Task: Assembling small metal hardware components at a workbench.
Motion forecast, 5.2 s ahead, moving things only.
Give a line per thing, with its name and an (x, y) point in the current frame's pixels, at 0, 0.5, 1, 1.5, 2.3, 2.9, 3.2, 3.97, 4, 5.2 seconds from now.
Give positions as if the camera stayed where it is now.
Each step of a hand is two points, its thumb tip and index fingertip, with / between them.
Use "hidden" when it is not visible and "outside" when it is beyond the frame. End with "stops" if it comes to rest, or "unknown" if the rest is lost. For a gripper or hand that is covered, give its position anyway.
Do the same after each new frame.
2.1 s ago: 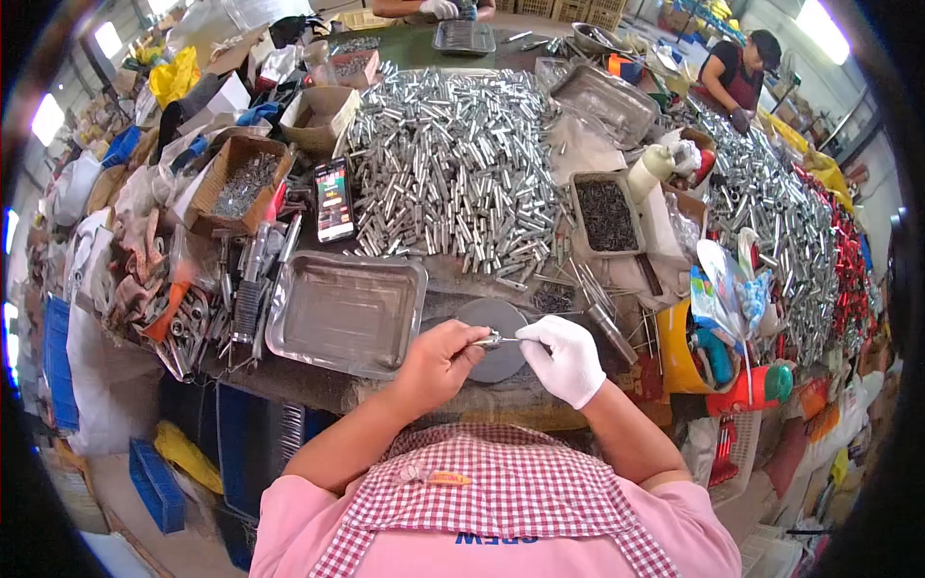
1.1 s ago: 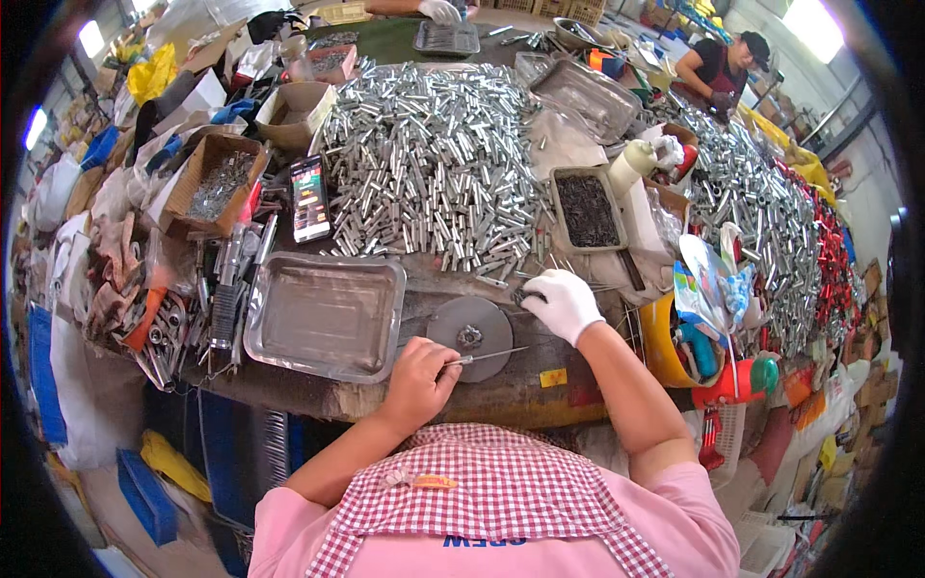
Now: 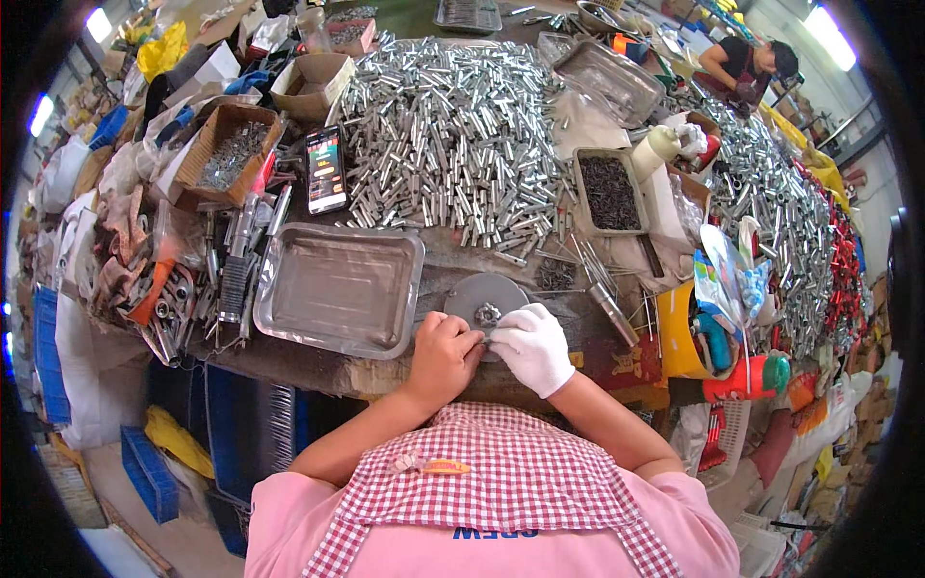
left hand: (479, 346)/(481, 336) (481, 347)/(481, 339) (485, 347)/(485, 335) (485, 346)/(484, 334) (361, 195)/(325, 171) (364, 193)/(327, 171) (431, 317)/(397, 288) (495, 352)/(489, 343) (494, 353)/(488, 345) (282, 245)/(281, 240)
right hand: (497, 345)/(496, 340) (495, 346)/(502, 345) (499, 353)/(501, 338) (498, 360)/(495, 340) (498, 358)/(494, 341) (503, 364)/(498, 341) (521, 348)/(521, 318) (517, 348)/(519, 345) (516, 350)/(518, 345) (495, 371)/(492, 355)

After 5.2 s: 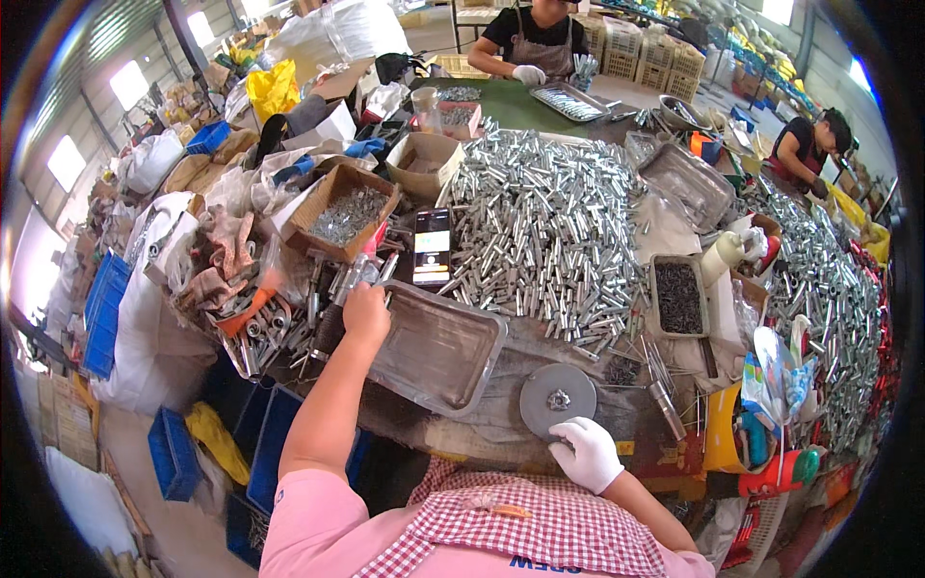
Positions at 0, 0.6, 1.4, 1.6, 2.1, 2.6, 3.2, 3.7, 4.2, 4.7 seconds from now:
silver metal sleeve with thin rod: hidden hidden hidden hidden (469, 333) (526, 376) (522, 388) (347, 298) hidden hidden
left hand: (380, 304)/(379, 299) (379, 315)/(376, 307) (390, 312)/(389, 314) (389, 309)/(388, 310) (468, 347)/(466, 342) (522, 380)/(517, 363) (529, 394)/(532, 380) (351, 313)/(352, 300) (386, 310)/(383, 299) (485, 360)/(479, 352)
right hand: (554, 448)/(555, 434) (573, 444)/(575, 432) (571, 443)/(573, 431) (567, 442)/(568, 430) (529, 431)/(521, 410) (529, 426)/(518, 425) (536, 441)/(525, 441) (505, 444)/(502, 425) (498, 449)/(495, 429) (508, 450)/(504, 433)

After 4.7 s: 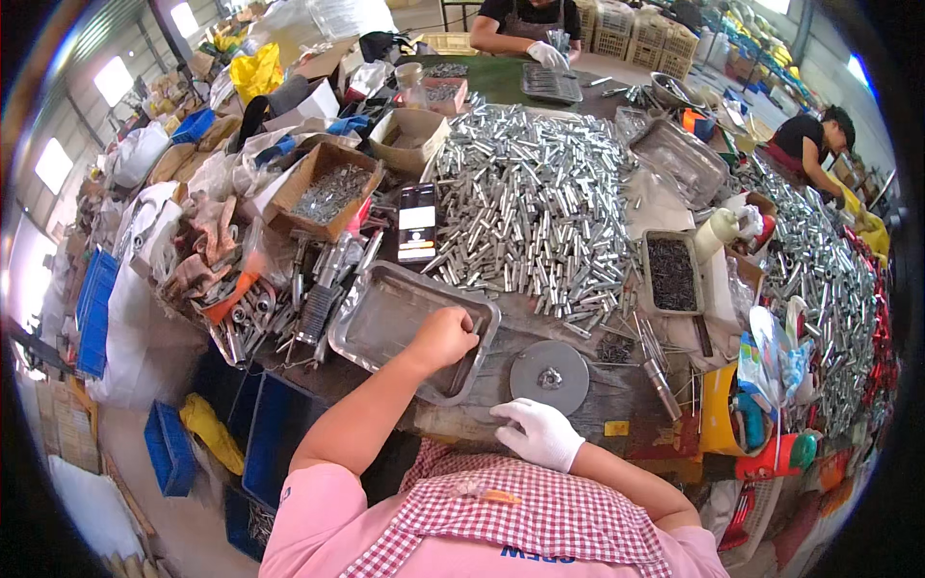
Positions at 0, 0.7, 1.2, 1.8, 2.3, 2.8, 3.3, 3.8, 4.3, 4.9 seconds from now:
silver metal sleeve: hidden hidden hidden hidden (541, 366) (553, 397) (555, 410) (548, 396) stops
thin metal rod: hidden hidden hidden hidden (600, 375) (571, 401) (567, 412) (571, 393) hidden hidden
left hand: (473, 338)/(467, 330) (473, 317)/(471, 310) (540, 299)/(543, 294) (552, 307)/(560, 301) (536, 369)/(541, 360) (541, 399)/(552, 389) (542, 415)/(551, 404) (540, 401)/(539, 393) (538, 411)/(537, 403) (543, 409)/(544, 399)
right hand: (499, 432)/(495, 414) (555, 406)/(554, 386) (655, 347)/(660, 348) (654, 328)/(656, 329) (605, 379)/(605, 374) (579, 408)/(580, 401) (573, 416)/(573, 413) (603, 345)/(603, 346) (606, 352)/(608, 348) (556, 409)/(556, 406)

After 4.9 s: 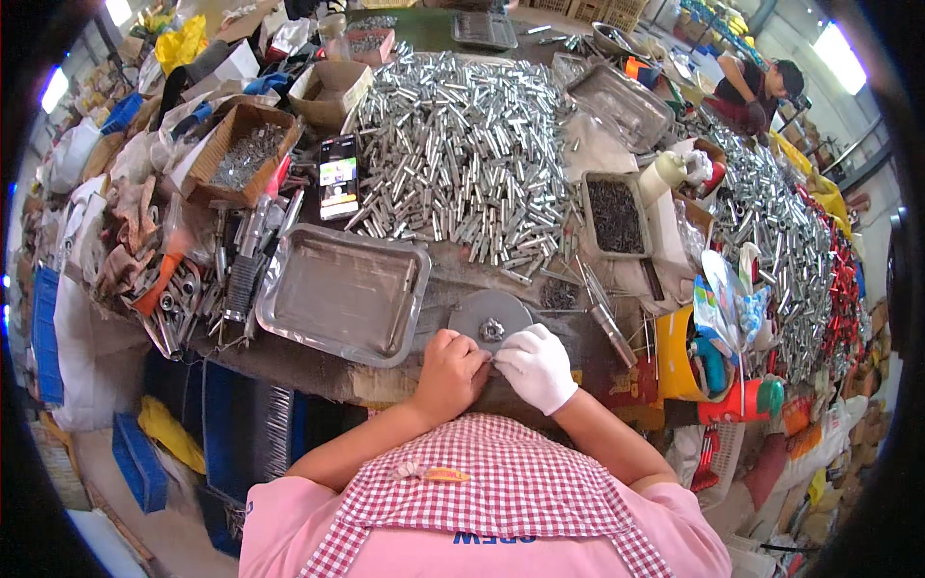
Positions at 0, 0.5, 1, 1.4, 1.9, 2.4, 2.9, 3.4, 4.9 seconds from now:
silver metal sleeve: (488, 358) (487, 359) (486, 359) (492, 359) (492, 364) (493, 360) (493, 362) (376, 247) (402, 275)
thin metal rod: hidden hidden hidden (528, 359) (509, 363) (510, 359) (511, 366) hidden (395, 315)
thick steel striking bar: (613, 334) (613, 334) (613, 334) (606, 325) (537, 376) (534, 375) (616, 330) stops
left hand: (488, 366)/(488, 356) (484, 367)/(485, 360) (486, 367)/(485, 358) (485, 363)/(483, 356) (486, 366)/(486, 356) (485, 366)/(486, 356) (486, 367)/(486, 359) (388, 272)/(385, 258) (507, 277)/(510, 269)
right hand: (502, 365)/(502, 362) (498, 366)/(508, 363) (496, 378)/(498, 368) (600, 346)/(617, 315) (528, 397)/(542, 351) (528, 400)/(532, 360) (511, 374)/(510, 367) (586, 319)/(590, 312) (559, 333)/(558, 323)

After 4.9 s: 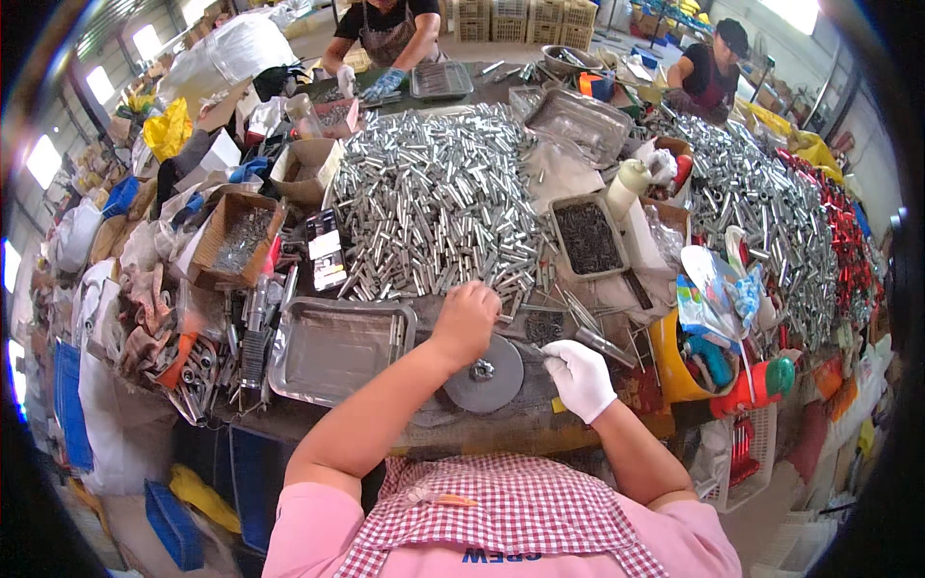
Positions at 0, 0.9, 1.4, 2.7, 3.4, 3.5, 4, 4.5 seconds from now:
silver metal sleeve: hidden (487, 369) (485, 394) (464, 385) (462, 387) (464, 389) (465, 398) (453, 386)
thin metal rod: (538, 351) (508, 370) (501, 394) hidden hidden hidden (485, 397) (474, 393)
left hand: (493, 318)/(495, 310) (490, 374)/(496, 364) (487, 402)/(490, 390) (481, 400)/(479, 391) (481, 402)/(479, 391) (481, 402)/(479, 391) (478, 400)/(474, 391) (463, 376)/(457, 369)
right hand: (548, 363)/(546, 353) (527, 375)/(525, 370) (523, 398)/(522, 395) (496, 397)/(496, 393) (495, 400)/(499, 392) (497, 399)/(499, 390) (512, 393)/(507, 380) (500, 400)/(499, 396)

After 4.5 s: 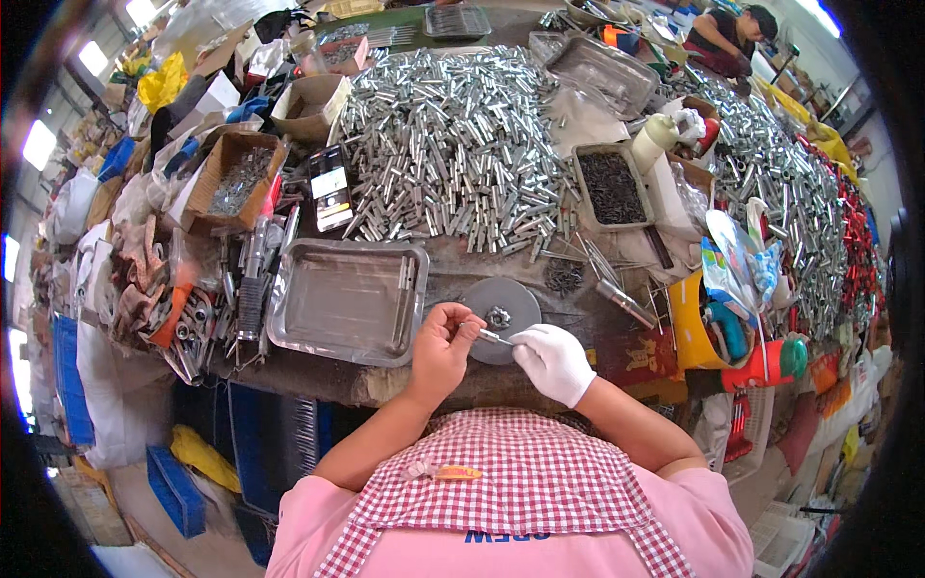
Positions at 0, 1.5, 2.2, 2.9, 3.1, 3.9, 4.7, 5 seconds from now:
silver metal sleeve: (486, 334) (376, 272) (352, 273) stops
thin metal rod: (507, 342) (374, 320) (353, 317) stops
silver metal sleeve: hidden hidden hidden hidden (472, 278) (510, 338) (499, 339) (504, 343)
thin metal rod: hidden hidden (563, 280) (539, 305) (530, 309) (526, 337) stops
left hand: (478, 323)/(472, 316) (403, 285)/(391, 280) (386, 223)/(372, 226) (407, 215)/(404, 210) (465, 281)/(464, 273) (502, 346)/(505, 331) (495, 347)/(492, 337) (498, 350)/(497, 341)
right hand: (516, 351)/(514, 347) (605, 245)/(606, 244) (576, 285)/(574, 280) (548, 314)/(544, 306) (540, 317)/(537, 309) (536, 344)/(535, 339) (559, 280)/(561, 280) (556, 311)/(555, 305)

